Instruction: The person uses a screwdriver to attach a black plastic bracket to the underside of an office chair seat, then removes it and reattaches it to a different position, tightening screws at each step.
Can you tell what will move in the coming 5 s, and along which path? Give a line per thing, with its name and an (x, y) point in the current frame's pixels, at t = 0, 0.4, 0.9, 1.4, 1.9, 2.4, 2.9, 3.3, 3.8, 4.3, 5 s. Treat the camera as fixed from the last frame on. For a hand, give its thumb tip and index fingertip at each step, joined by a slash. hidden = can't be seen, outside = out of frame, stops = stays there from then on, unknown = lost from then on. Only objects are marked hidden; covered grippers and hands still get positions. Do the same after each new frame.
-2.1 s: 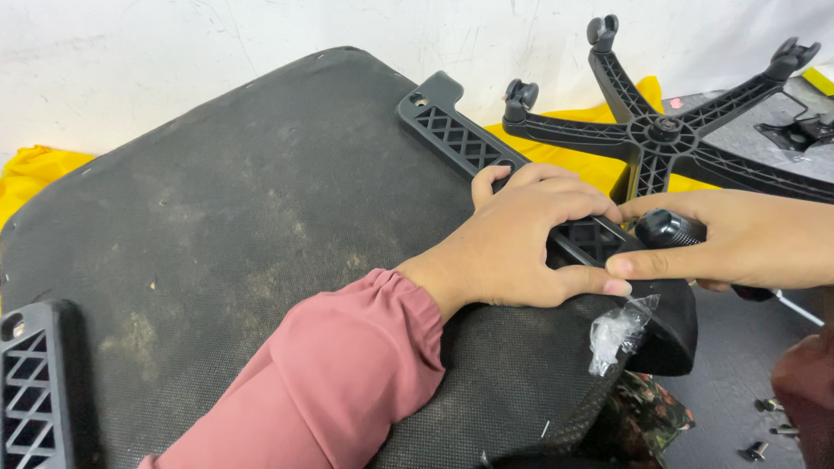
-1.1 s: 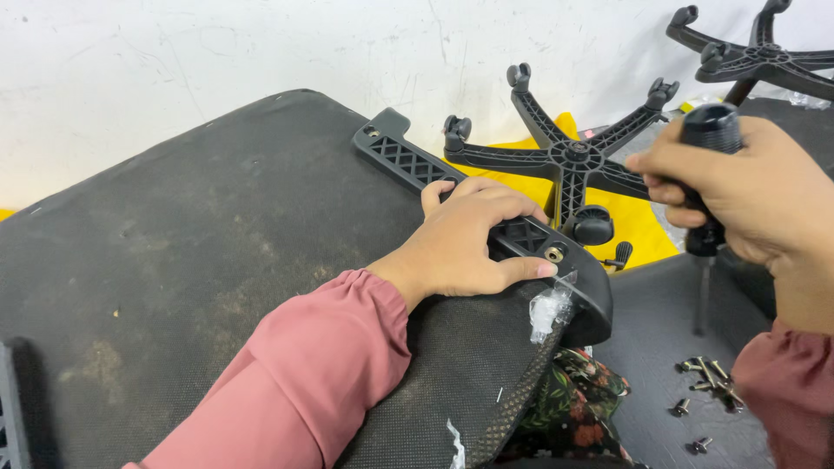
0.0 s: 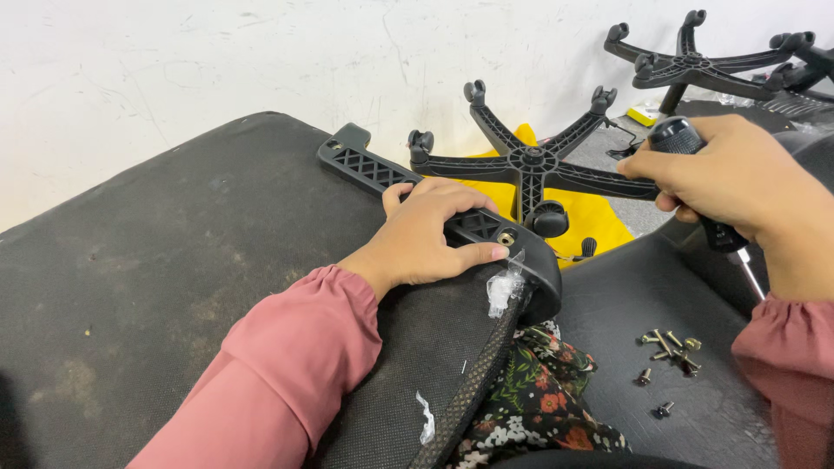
black-handled screwdriver: (717, 224) (720, 239) (746, 307) (688, 303) (674, 311) (678, 307) (708, 326) (721, 318) (709, 307) (647, 205) (582, 212)
brass-colored screw: hidden hidden hidden hidden hidden hidden hidden (669, 320) (649, 298) (575, 180) (505, 202)
right hand: (625, 169)/(645, 179) (623, 201)/(629, 204) (687, 309)/(686, 298) (688, 338)/(686, 335) (684, 343)/(686, 344) (679, 342)/(684, 350) (673, 333)/(680, 345) (672, 310)/(666, 324) (637, 276)/(650, 298) (592, 153)/(588, 164) (523, 185)/(516, 193)

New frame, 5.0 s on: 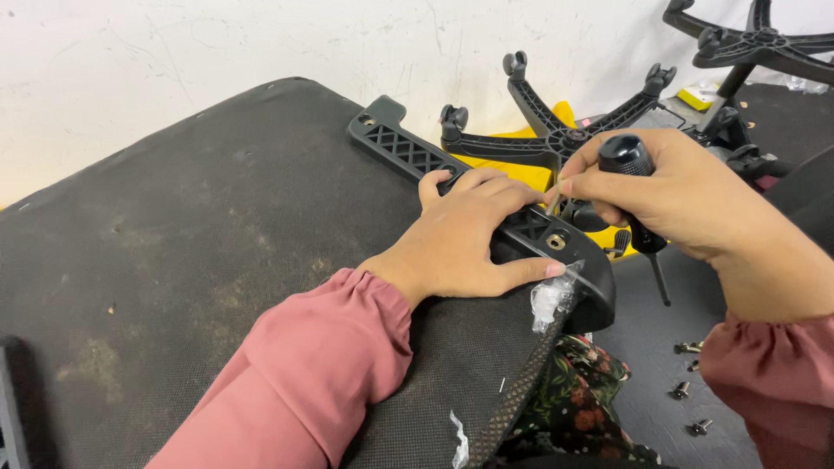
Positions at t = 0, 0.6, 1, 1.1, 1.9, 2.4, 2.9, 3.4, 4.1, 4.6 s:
black-handled screwdriver: (642, 221) (648, 226) (649, 223) (650, 223) (622, 216) (602, 214) (684, 238) (717, 86) (725, 108) (720, 94)
brass-colored screw: (554, 202) (570, 226) (564, 235) (565, 234) (563, 247) (563, 246) (562, 246) (562, 246) (561, 237) (561, 236)
left hand: (557, 279)/(538, 209) (548, 268)/(536, 206) (546, 268)/(542, 212) (544, 268)/(541, 213) (542, 272)/(546, 220) (541, 273)/(546, 217) (545, 273)/(541, 218) (563, 262)/(550, 213) (560, 255)/(546, 240) (567, 255)/(545, 242)
right hand: (575, 184)/(564, 192) (586, 209)/(582, 211) (583, 232)/(575, 224) (584, 235)/(574, 225) (569, 245)/(571, 231) (554, 249)/(575, 238) (601, 187)/(650, 150) (731, 9)/outside (734, 49)/outside (734, 23)/outside

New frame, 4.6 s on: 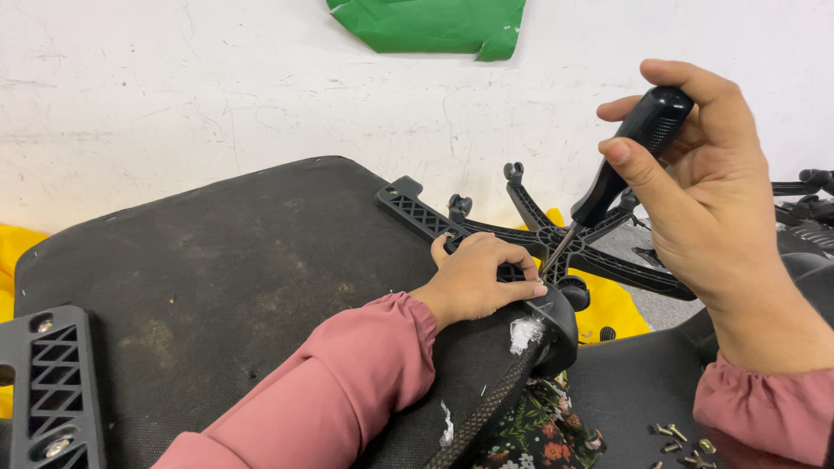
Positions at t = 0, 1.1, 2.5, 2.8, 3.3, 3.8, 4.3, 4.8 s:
black-handled screwdriver: (607, 185) (614, 184) (605, 200) (634, 191) (668, 184) (667, 193) (664, 197) (702, 211)
right hand: (608, 153)/(649, 73) (620, 137)/(657, 81) (628, 158)/(633, 96) (647, 164)/(674, 79) (698, 175)/(727, 101) (698, 178)/(722, 113) (693, 178)/(721, 111) (759, 139)/(777, 120)

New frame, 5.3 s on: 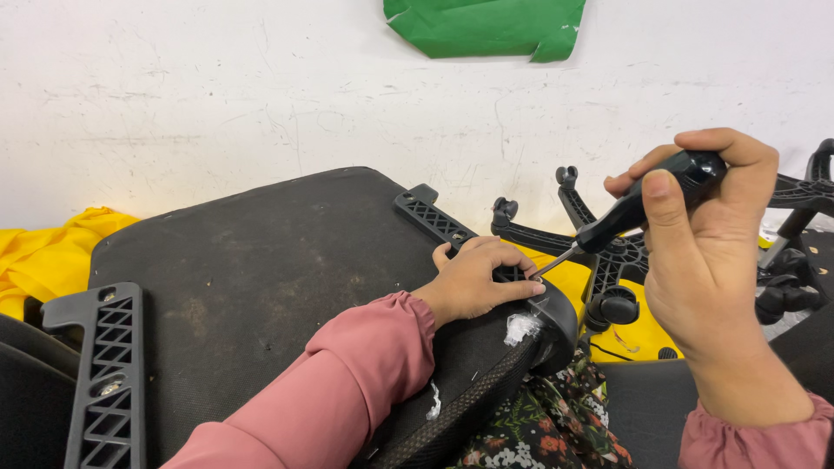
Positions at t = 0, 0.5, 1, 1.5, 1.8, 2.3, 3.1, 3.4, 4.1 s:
black-handled screwdriver: (618, 220) (631, 214) (625, 215) (612, 211) (593, 207) (584, 208) (582, 206) (575, 204) (570, 192)
right hand: (651, 178)/(685, 151) (664, 173)/(699, 148) (656, 175)/(690, 148) (628, 174)/(659, 131) (596, 172)/(618, 133) (587, 171)/(603, 134) (585, 168)/(600, 130) (573, 163)/(580, 117) (573, 158)/(579, 96)

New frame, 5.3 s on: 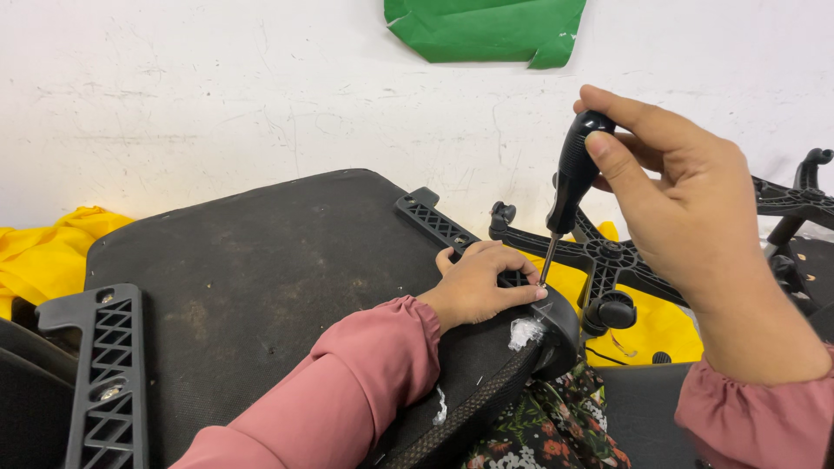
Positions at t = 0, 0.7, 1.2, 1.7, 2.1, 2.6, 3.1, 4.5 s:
right hand: (598, 147)/(589, 98) (615, 135)/(610, 87) (610, 130)/(601, 89) (580, 140)/(587, 99) (577, 148)/(574, 101) (573, 156)/(560, 106) (549, 174)/(553, 103) (584, 143)/(572, 96)

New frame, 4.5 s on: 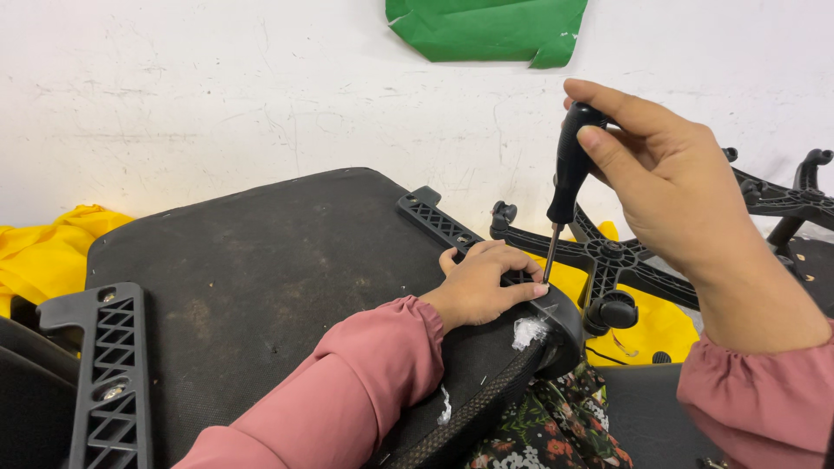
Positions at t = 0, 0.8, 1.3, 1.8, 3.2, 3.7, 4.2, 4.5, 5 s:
right hand: (585, 141)/(573, 93) (567, 146)/(581, 72) (583, 131)/(563, 103) (599, 124)/(569, 94) (624, 112)/(599, 90) (558, 137)/(558, 106) (590, 111)/(581, 79) (601, 109)/(586, 78) (555, 130)/(561, 85)

